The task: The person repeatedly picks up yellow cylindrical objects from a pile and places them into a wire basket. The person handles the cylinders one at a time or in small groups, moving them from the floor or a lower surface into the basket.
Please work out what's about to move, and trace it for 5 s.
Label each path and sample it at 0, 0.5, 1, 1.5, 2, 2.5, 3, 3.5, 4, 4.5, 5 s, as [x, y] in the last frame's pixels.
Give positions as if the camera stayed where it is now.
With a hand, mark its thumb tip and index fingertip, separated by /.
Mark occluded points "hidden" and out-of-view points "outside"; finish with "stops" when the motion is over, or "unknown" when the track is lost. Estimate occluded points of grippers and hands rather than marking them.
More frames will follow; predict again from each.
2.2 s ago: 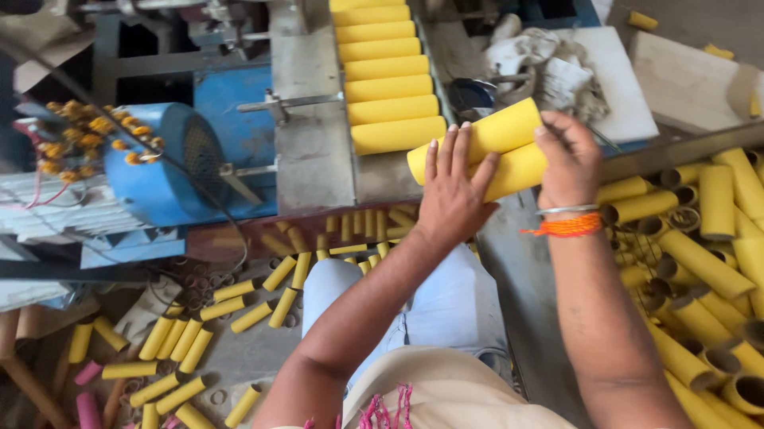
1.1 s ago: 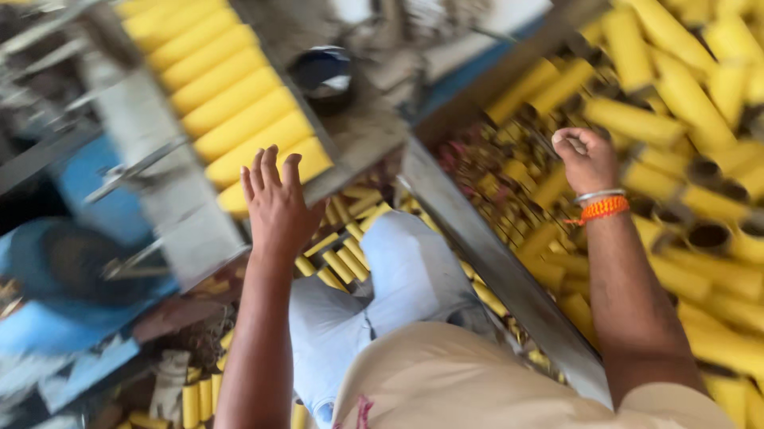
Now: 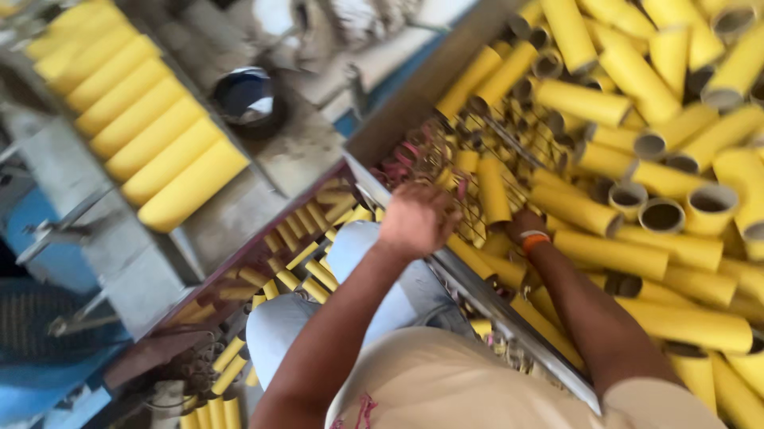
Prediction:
pair of yellow cardboard tubes: hidden [488, 109] [253, 159] [224, 185] [134, 103] stops
pair of yellow cardboard tubes: hidden hidden hidden hidden hidden hidden hidden hidden [537, 193] [232, 175] [210, 207]
left hand: [458, 216]/[452, 198] [424, 227]/[409, 183] [283, 204]/[232, 168] [260, 215]/[225, 187] [471, 232]/[459, 213] [465, 230]/[455, 210] [461, 230]/[456, 212] [456, 228]/[447, 212] [461, 226]/[454, 188] [289, 202]/[241, 168] [267, 226]/[225, 187]
right hand: [492, 226]/[512, 226] [547, 108]/[533, 105] [270, 125]/[256, 111] [398, 150]/[393, 137] [617, 213]/[616, 198] [603, 203]/[602, 199] [560, 180]/[542, 165] [514, 182]/[504, 179] [532, 154]/[524, 148] [270, 120]/[258, 98] [434, 130]/[437, 116]

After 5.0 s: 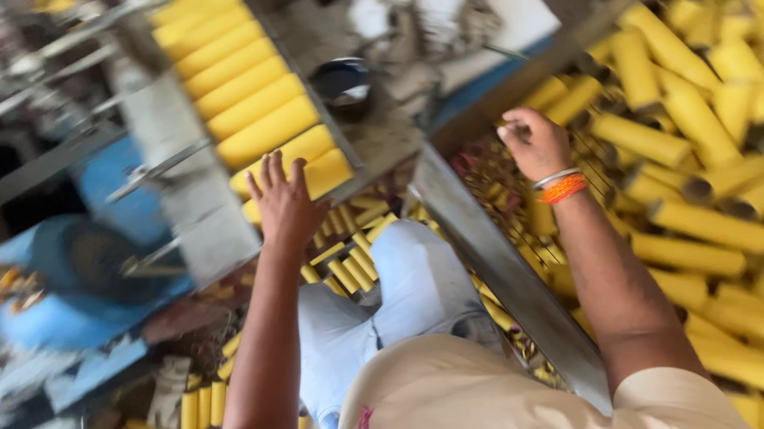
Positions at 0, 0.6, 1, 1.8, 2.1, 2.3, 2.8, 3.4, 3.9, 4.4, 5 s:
pair of yellow cardboard tubes: [290, 174] [262, 117] stops
pair of yellow cardboard tubes: hidden hidden hidden [606, 248] [480, 138] [326, 153] [303, 174] [263, 133] stops
pair of yellow cardboard tubes: hidden hidden hidden hidden hidden hidden hidden hidden hidden [611, 254] [319, 143]
left hand: [334, 201]/[304, 158] [517, 209]/[514, 181] [518, 206]/[513, 180] [529, 219]/[526, 178] [463, 209]/[447, 144] [365, 186]/[331, 136] [342, 207]/[315, 160] [522, 214]/[518, 190] [522, 214]/[514, 193] [519, 208]/[513, 182] [351, 180]/[325, 140]
right hand: [501, 135]/[505, 122] [550, 226]/[550, 213] [538, 213]/[540, 190] [650, 251]/[639, 243] [540, 123]/[550, 90] [375, 123]/[360, 94] [524, 168]/[524, 152] [568, 222]/[585, 202] [567, 215]/[567, 202] [599, 200]/[587, 191] [364, 102]/[359, 80]

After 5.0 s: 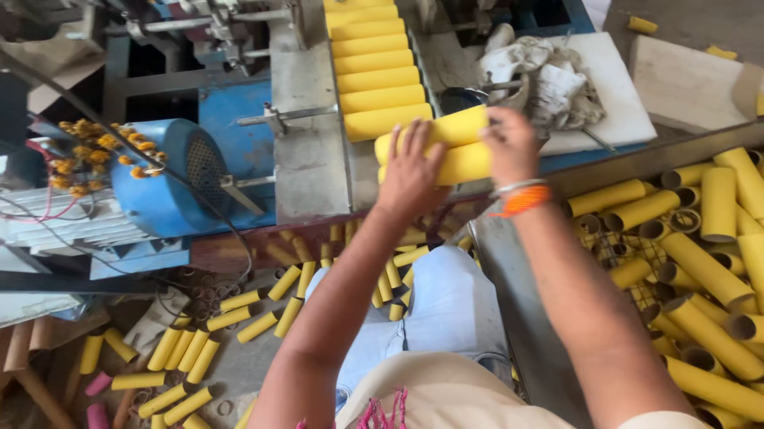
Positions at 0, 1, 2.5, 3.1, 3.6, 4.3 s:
pair of yellow cardboard tubes: [436, 148] [389, 123] stops
pair of yellow cardboard tubes: hidden hidden [601, 172] [388, 166] [391, 139] [391, 139]
left hand: [446, 190]/[444, 147] [584, 279]/[592, 253] [558, 249]/[556, 186] [396, 203]/[387, 154] [483, 228]/[491, 191] [578, 298]/[574, 282]
right hand: [485, 131]/[489, 112] [564, 305]/[601, 292] [657, 189]/[656, 183] [482, 153]/[484, 120] [626, 329]/[637, 318] [527, 321]/[522, 310]

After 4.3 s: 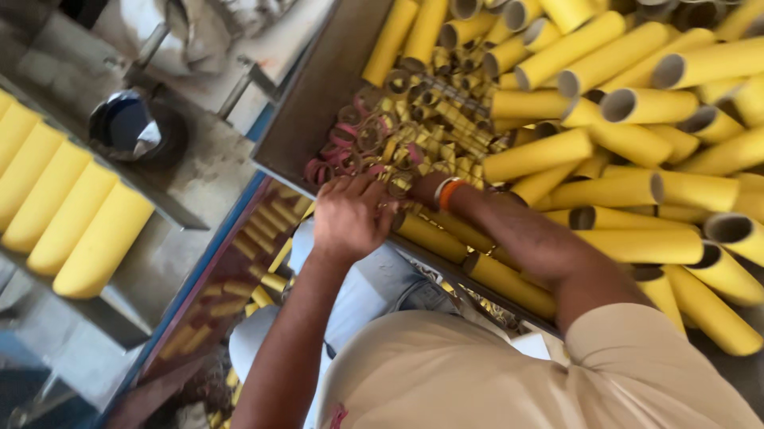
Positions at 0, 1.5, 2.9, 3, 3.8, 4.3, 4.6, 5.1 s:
pair of yellow cardboard tubes: hidden [155, 245] [77, 219] stops
pair of yellow cardboard tubes: hidden hidden [446, 165] [439, 171] [218, 183] [158, 245] [143, 252] [86, 245]
left hand: [396, 204]/[382, 192] [203, 264]/[147, 240] [384, 198]/[368, 167] [384, 198]/[369, 170] [259, 263]/[175, 251] [196, 272]/[133, 258] [206, 273]/[148, 250] [396, 218]/[374, 181]
right hand: [425, 201]/[416, 194] [175, 182]/[171, 175] [470, 122]/[470, 101] [463, 129]/[463, 112] [277, 107]/[270, 90] [166, 183]/[158, 174] [372, 98]/[372, 86] [456, 119]/[464, 79]

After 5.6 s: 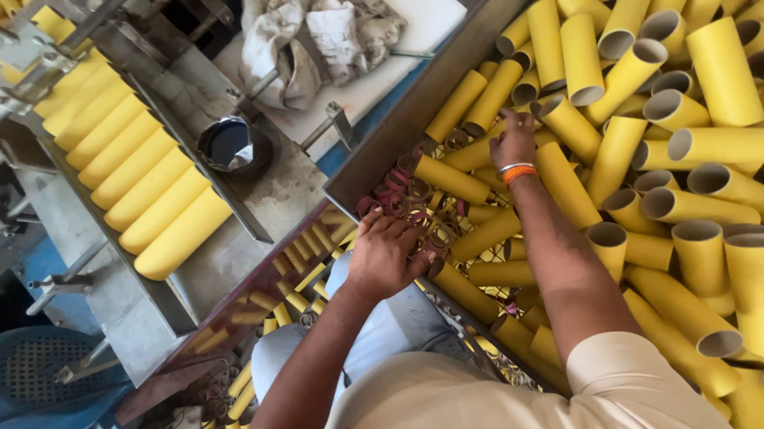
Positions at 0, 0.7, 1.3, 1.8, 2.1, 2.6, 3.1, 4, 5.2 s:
pair of yellow cardboard tubes: hidden [470, 176] [283, 181] [193, 242] [189, 250] [154, 236] stops
pair of yellow cardboard tubes: hidden hidden hidden hidden hidden hidden hidden [230, 235] [130, 258]
left hand: [432, 255]/[422, 229] [426, 256]/[416, 238] [313, 251]/[260, 216] [232, 268]/[185, 245] [261, 264]/[218, 234] [429, 272]/[418, 250] [427, 266]/[417, 249] [305, 304]/[264, 294] [423, 279]/[412, 250]
right hand: [492, 143]/[501, 114] [489, 169]/[490, 160] [351, 127]/[353, 86] [249, 186]/[246, 174] [462, 170]/[466, 156] [484, 231]/[485, 202] [432, 194]/[422, 168] [307, 157]/[296, 126] [484, 227]/[480, 213]

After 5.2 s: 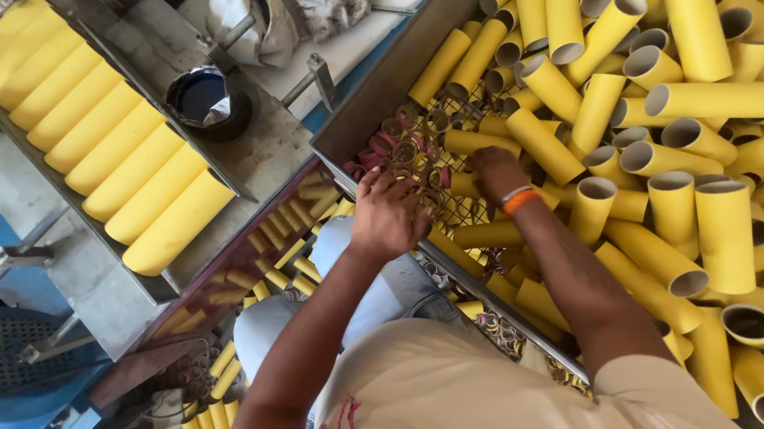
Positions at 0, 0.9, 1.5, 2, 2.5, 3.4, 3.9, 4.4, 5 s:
pair of yellow cardboard tubes: hidden [469, 142] [362, 56] [185, 183] [184, 192] [130, 170] stops
pair of yellow cardboard tubes: hidden hidden hidden hidden hidden hidden hidden [456, 109] [173, 188]
left hand: [430, 214]/[419, 186] [425, 207]/[419, 185] [356, 242]/[342, 209] [238, 202]/[180, 171] [245, 215]/[207, 174] [425, 201]/[416, 186] [427, 207]/[417, 193] [420, 209]/[409, 170] [225, 204]/[176, 171]
right hand: [480, 177]/[476, 163] [469, 155]/[465, 151] [421, 11]/outside [205, 126]/[190, 110] [431, 113]/[434, 102] [505, 116]/[497, 106] [457, 167]/[450, 149] [501, 88]/[500, 73] [189, 143]/[182, 129]

